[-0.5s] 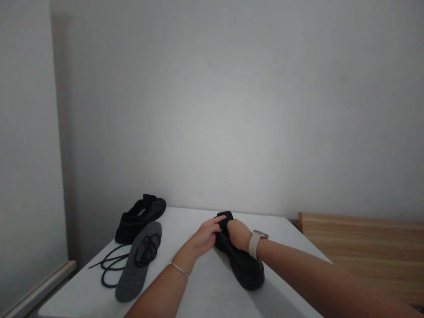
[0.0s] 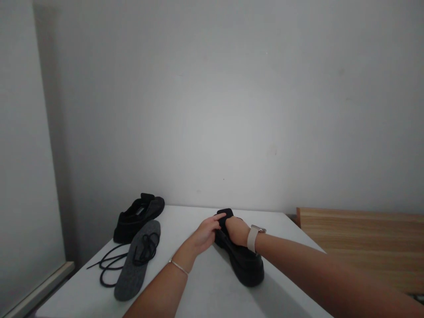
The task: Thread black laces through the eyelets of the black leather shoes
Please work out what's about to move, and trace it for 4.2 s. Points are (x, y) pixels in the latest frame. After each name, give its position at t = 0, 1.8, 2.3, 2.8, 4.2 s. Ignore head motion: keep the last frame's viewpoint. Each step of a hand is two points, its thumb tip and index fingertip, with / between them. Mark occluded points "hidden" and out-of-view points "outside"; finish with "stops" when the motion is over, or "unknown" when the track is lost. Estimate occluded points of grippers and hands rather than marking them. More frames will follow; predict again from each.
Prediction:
black leather shoe: (239, 253) hidden (236, 245) (231, 253) (233, 255)
black shoelace: (146, 247) (146, 247) (158, 234) (170, 221) (247, 231)
right hand: (229, 230)/(227, 230) (179, 243)/(182, 242) (132, 269)/(136, 256) (183, 194)/(183, 196) (293, 198)/(292, 199)

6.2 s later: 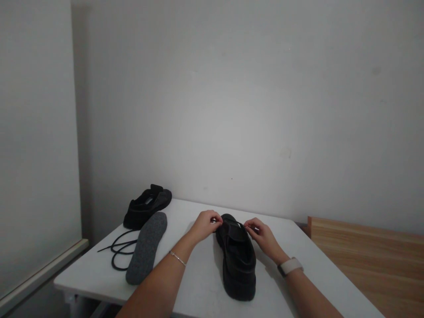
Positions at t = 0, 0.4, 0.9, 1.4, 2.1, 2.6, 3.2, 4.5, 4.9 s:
black shoelace: (240, 225) (241, 225) (240, 225) (237, 224) (227, 226) (224, 223) (245, 195) (247, 191) (249, 188)
left hand: (220, 224)/(223, 224) (221, 224)/(223, 224) (222, 224)/(226, 222) (221, 224)/(226, 222) (220, 225)/(228, 221) (222, 224)/(226, 219) (215, 220)/(221, 223) (231, 230)/(231, 204) (222, 214)/(221, 222)
right hand: (246, 227)/(245, 228) (248, 227)/(246, 230) (246, 227)/(244, 230) (244, 225)/(241, 227) (237, 219)/(234, 224) (231, 220)/(227, 222) (261, 165)/(260, 166) (268, 160)/(266, 158) (272, 157)/(270, 156)

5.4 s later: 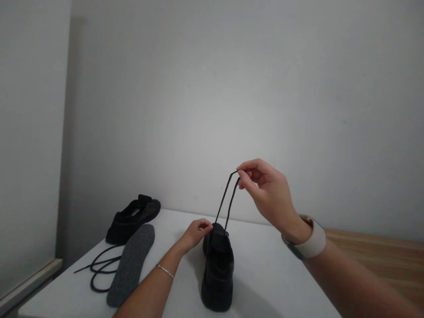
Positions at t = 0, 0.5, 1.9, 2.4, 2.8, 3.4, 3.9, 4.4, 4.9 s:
black shoelace: (228, 201) (227, 200) (229, 228) (233, 243) (231, 241) (225, 231) (225, 230) (219, 231) (212, 237)
left hand: (215, 227)/(214, 230) (222, 236)/(220, 224) (168, 184)/(171, 187) (208, 229)/(211, 231) (205, 234)/(208, 236) stops
right hand: (240, 172)/(239, 171) (241, 168)/(240, 167) (287, 203)/(285, 205) (236, 234)/(235, 236) (233, 237)/(229, 238) (233, 237)/(228, 239) (230, 235)/(226, 239) (230, 241)/(223, 231) (228, 240)/(222, 238)

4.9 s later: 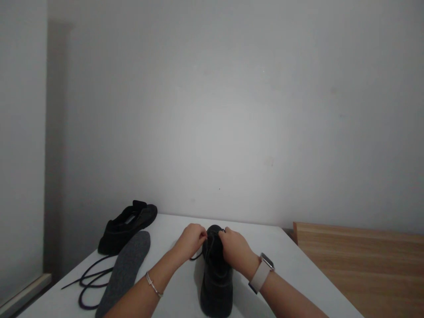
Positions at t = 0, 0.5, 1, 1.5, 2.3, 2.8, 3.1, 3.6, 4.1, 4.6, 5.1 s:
black shoelace: (209, 242) (208, 242) (211, 238) (225, 229) (230, 243) (218, 240) (220, 242) (221, 243) (221, 225) (233, 211) (228, 233)
left hand: (204, 237)/(208, 242) (206, 236)/(208, 240) (207, 237)/(210, 236) (220, 230)/(219, 235) (216, 227)/(209, 236) (212, 240)/(207, 242) (218, 237)/(211, 241) (216, 240)/(212, 241) (225, 209)/(226, 214) (238, 207)/(232, 218) (203, 199)/(205, 207)
right hand: (227, 244)/(220, 242) (217, 239)/(213, 238) (217, 238)/(211, 237) (227, 216)/(225, 218) (229, 230)/(231, 232) (228, 241)/(230, 243) (230, 246)/(233, 249) (233, 249)/(239, 252) (232, 231)/(228, 228) (239, 208)/(236, 204) (264, 204)/(261, 207)

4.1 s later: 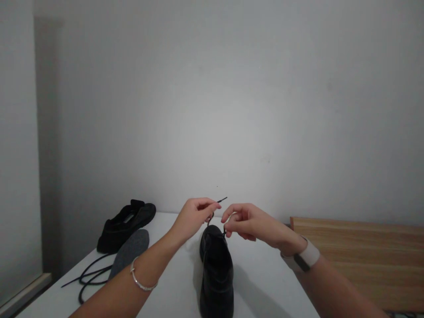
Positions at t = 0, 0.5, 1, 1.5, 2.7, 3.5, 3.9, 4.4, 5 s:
black shoelace: (216, 221) (227, 206) (223, 228) (224, 237) (218, 236) (219, 231) (217, 232) (219, 223) (219, 217)
left hand: (220, 204)/(222, 210) (232, 202)/(226, 214) (198, 196)/(201, 204) (192, 224)/(191, 227) (206, 239)/(207, 242) (212, 246)/(216, 244) (208, 244)/(214, 243) (216, 205)/(219, 206) (227, 203)/(221, 204)
right hand: (226, 226)/(223, 223) (233, 204)/(230, 200) (259, 199)/(255, 202) (241, 235)/(240, 237) (228, 241)/(223, 243) unknown

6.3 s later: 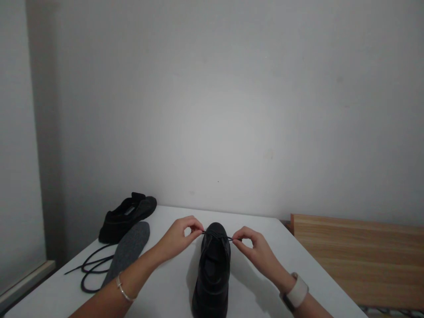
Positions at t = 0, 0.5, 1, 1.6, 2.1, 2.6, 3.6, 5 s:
black shoelace: (217, 236) (218, 237) (216, 241) (220, 228) (221, 223) (222, 227) (219, 234) (217, 227)
left hand: (203, 231)/(203, 234) (205, 240)/(208, 244) (212, 246)/(216, 240) (218, 224)/(221, 228) (222, 219)/(222, 219) (222, 232)/(223, 229) (216, 237)/(225, 237) (225, 233)/(225, 241)
right hand: (233, 240)/(233, 242) (230, 245)/(227, 246) (223, 252)/(215, 240) (227, 230)/(222, 232) (220, 221)/(220, 222) (221, 219)/(222, 221) (220, 233)/(216, 237) (222, 232)/(221, 230)

